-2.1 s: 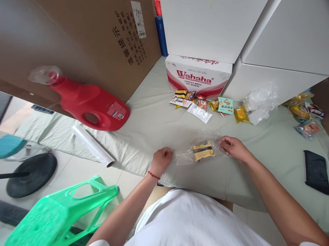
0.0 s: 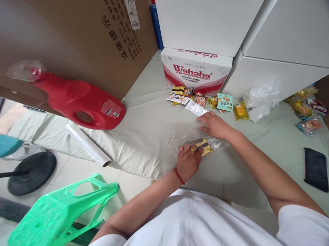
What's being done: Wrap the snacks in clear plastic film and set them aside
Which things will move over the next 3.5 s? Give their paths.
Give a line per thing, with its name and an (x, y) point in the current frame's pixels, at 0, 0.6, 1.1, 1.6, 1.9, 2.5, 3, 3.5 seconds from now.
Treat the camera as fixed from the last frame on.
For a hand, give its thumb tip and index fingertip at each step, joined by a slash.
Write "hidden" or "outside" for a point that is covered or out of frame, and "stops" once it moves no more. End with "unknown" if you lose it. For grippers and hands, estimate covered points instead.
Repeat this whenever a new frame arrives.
yellow snack packet with black stripe: (204, 147) (200, 148) (198, 148) (197, 152) (197, 151) (198, 148) (199, 149) (202, 148)
clear plastic film sheet: (198, 143) (194, 145) (201, 148) (199, 153) (199, 151) (201, 146) stops
left hand: (200, 155)/(202, 149) (198, 157)/(202, 150) (192, 157)/(193, 160) (176, 147)/(174, 144) (183, 163)/(179, 164) (194, 146)/(197, 142) (199, 150)/(192, 146) (202, 160)/(205, 146)
right hand: (200, 127)/(197, 122) (200, 144)/(199, 148) (205, 157)/(192, 155) (203, 166)/(196, 163) (201, 160)/(197, 162) (209, 156)/(203, 155) (216, 145)/(218, 147) (204, 155)/(202, 155)

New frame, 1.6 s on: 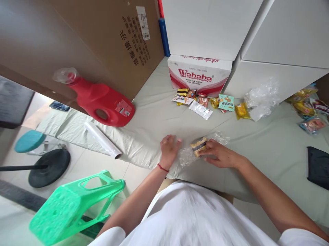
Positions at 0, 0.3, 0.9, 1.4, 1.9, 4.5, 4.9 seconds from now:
yellow snack packet with black stripe: (199, 146) (199, 146) (200, 143) (201, 145) (204, 143) (292, 111) (292, 111)
clear plastic film sheet: (200, 148) (201, 146) (203, 142) (206, 144) (204, 143) (292, 111) (292, 111)
clear plastic film sheet: hidden hidden hidden hidden hidden (260, 112) (270, 112)
left hand: (180, 142)/(178, 140) (186, 157)/(183, 158) (196, 142)/(199, 139) (201, 147)/(194, 142) (203, 155)/(206, 141) (161, 151)/(163, 151) (159, 151)/(163, 151)
right hand: (204, 160)/(198, 157) (202, 154)/(199, 157) (210, 151)/(205, 150) (217, 141)/(219, 143) (206, 150)/(204, 151) (268, 116)/(275, 112) (275, 118)/(278, 120)

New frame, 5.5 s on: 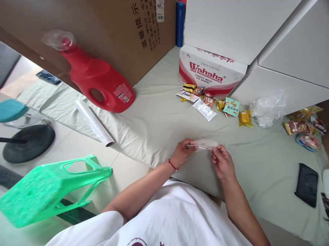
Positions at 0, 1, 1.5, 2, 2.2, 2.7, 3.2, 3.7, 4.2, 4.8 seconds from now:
clear plastic film sheet: (204, 144) (200, 154) (203, 147) (201, 151) (204, 157) (200, 149) (211, 161) (212, 164) (204, 148) (203, 142)
left hand: (203, 149)/(199, 147) (194, 142)/(195, 144) (191, 143)/(192, 145) (197, 163)/(201, 165) (200, 171)/(204, 173) (181, 165)/(186, 166) (197, 159)/(190, 153) (214, 151)/(209, 155) (182, 130)/(179, 135) (180, 126)/(178, 133)
right hand: (211, 149)/(213, 151) (212, 157)/(207, 154) (217, 153)/(217, 153) (223, 139)/(207, 142) (209, 134)/(203, 137) (221, 140)/(222, 143) (234, 146)/(232, 149) (227, 149)/(225, 151) (234, 144)/(236, 145) (215, 147)/(224, 143)

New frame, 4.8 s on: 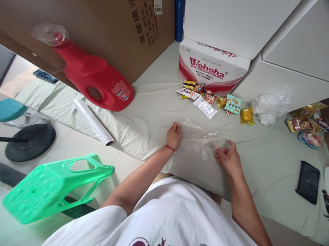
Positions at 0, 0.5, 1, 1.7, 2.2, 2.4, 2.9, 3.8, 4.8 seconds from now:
clear plastic film sheet: (203, 140) (206, 143) (209, 144) (207, 150) (216, 154) (215, 150) (207, 150) stops
mint green snack packet: (233, 104) (233, 104) (233, 104) (233, 104) (233, 104) (233, 104) (233, 104) (234, 121) (223, 140)
left hand: (180, 124)/(178, 131) (182, 123)/(180, 128) (185, 123)/(185, 128) (184, 119)/(180, 117) (203, 140)/(205, 139) (201, 133)/(201, 132) (199, 138)/(200, 128) (195, 136)/(194, 125) unknown
right hand: (216, 144)/(225, 140) (231, 157)/(233, 148) (223, 157)/(222, 152) (184, 163)/(180, 164) (182, 161)/(177, 158) (181, 170)/(177, 168) (217, 143)/(219, 134) (235, 116)/(236, 115) (222, 147)/(219, 138)

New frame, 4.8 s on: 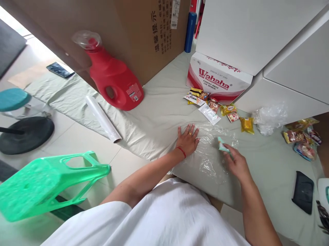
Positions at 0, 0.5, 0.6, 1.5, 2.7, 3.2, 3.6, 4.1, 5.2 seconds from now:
clear plastic film sheet: (212, 152) (212, 152) (212, 152) (212, 152) (212, 152) (212, 152) (207, 151) (210, 142) (209, 143)
mint green snack packet: (225, 146) (204, 144) (204, 144) (205, 147) stops
thin yellow snack stick: hidden hidden hidden (193, 102) (203, 144) (211, 147) (216, 145) (216, 145) (213, 135)
white sachet with orange print: (194, 99) (194, 99) (194, 99) (181, 97) (179, 100) stops
right hand: (225, 152)/(222, 143) (204, 151)/(201, 142) (205, 148)/(202, 143) (194, 105)/(194, 101) (204, 150)/(201, 139) (211, 153)/(212, 142) (215, 179)/(213, 173) (229, 154)/(225, 154) (215, 140)/(212, 136)

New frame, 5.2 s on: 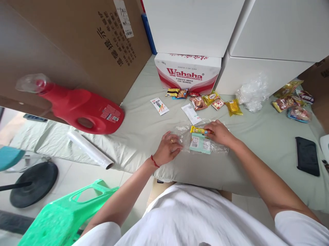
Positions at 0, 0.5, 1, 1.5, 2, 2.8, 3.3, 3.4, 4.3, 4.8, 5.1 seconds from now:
thin yellow snack stick: (200, 131) (196, 142) (195, 143) (196, 140) (201, 140) (201, 140) (206, 142) (205, 142) (205, 142) (198, 139) (198, 139)
left hand: (180, 149)/(183, 149) (178, 159)/(184, 160) (183, 158)/(184, 160) (179, 157)/(182, 160) (182, 145)/(183, 146) (180, 128)/(180, 127) (198, 145)/(204, 144) (199, 142)/(203, 142) (197, 141)/(200, 139) (193, 139)/(192, 133) unknown
right hand: (205, 134)/(203, 130) (202, 145)/(199, 141) (203, 146)/(194, 139) (201, 147)/(194, 136) (213, 158)/(206, 154) (208, 137)/(206, 138) (207, 137)/(207, 138) (207, 136)/(209, 139) (206, 136)/(206, 140) (206, 145)/(195, 142) (206, 145)/(198, 147)

